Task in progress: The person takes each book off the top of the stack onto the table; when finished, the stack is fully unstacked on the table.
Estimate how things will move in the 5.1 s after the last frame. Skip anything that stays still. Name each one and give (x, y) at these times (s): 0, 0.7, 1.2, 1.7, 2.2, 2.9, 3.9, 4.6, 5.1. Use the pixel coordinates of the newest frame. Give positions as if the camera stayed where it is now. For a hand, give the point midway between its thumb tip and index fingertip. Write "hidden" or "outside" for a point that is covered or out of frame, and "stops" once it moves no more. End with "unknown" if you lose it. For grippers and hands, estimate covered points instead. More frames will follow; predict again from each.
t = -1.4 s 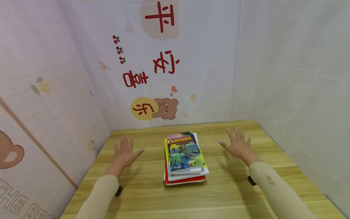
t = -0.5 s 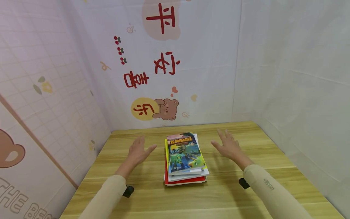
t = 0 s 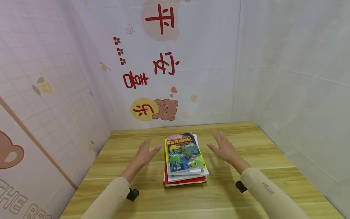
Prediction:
dark green cartoon comic book: (183, 153) (183, 153) (183, 153) (183, 153) (183, 153) (181, 152) (181, 152) (175, 151) (164, 144)
left hand: (154, 142) (163, 150) (167, 156) (171, 161) (171, 162) (169, 161) (168, 163) (159, 160) (149, 155)
right hand: (211, 138) (206, 146) (201, 152) (199, 156) unknown

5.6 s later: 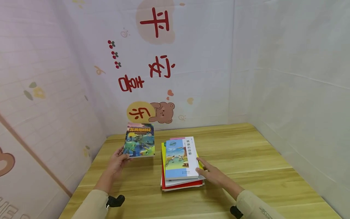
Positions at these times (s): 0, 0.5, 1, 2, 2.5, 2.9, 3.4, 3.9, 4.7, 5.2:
dark green cartoon comic book: (139, 141) (128, 141) (125, 145) (122, 146) stops
left hand: (124, 151) (114, 151) (110, 152) (126, 142) (140, 147) (153, 154) (162, 162) (167, 167) (168, 172) (164, 169)

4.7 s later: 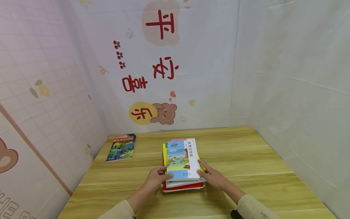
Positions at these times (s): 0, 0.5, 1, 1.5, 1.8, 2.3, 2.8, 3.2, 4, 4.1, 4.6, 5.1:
blue and white book: (183, 159) (178, 159) (172, 156) (163, 146) (155, 138) (147, 137) (149, 144) stops
left hand: (170, 173) (165, 170) (157, 166) (148, 157) (140, 150) (133, 147) (136, 151) (136, 148) (146, 145) (148, 146) (160, 156) (169, 165)

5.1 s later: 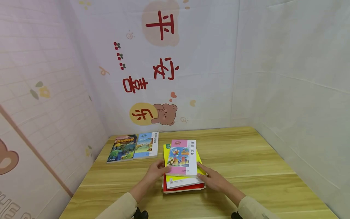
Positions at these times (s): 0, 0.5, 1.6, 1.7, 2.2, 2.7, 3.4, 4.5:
pink and white book with pinwheel cover: (182, 158) (181, 158) (178, 159) (177, 159) (173, 159) (166, 158) (146, 160) (109, 181)
left hand: (169, 166) (167, 167) (164, 168) (163, 167) (157, 168) (150, 167) (129, 170) (90, 197)

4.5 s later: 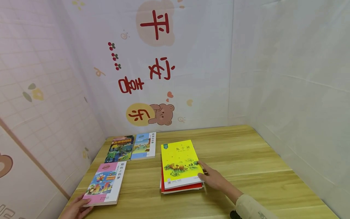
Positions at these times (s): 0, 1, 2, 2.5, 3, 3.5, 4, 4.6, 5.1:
yellow book: (181, 163) (181, 163) (181, 163) (181, 163) (179, 165) (177, 165) (176, 165) (172, 165) (168, 164)
left hand: (86, 199) (91, 181) (128, 166) (148, 166) (160, 171) (162, 173) (160, 174) (155, 173) (150, 173)

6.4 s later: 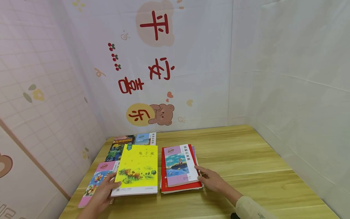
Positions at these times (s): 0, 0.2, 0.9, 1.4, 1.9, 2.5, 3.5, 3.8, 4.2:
yellow book: (137, 169) (136, 174) (139, 179) stops
pink and white book with whale cover: (181, 165) (181, 165) (181, 165) (181, 165) (181, 165) (178, 165) (182, 162) (185, 162) (187, 161)
left hand: (118, 178) (117, 183) (122, 187) (125, 175) (146, 170) (163, 173) (166, 173) (165, 174) (165, 177)
right hand: (196, 174) (196, 174) (196, 174) (197, 174) (199, 169) (196, 169) (198, 169) (200, 170) (203, 169)

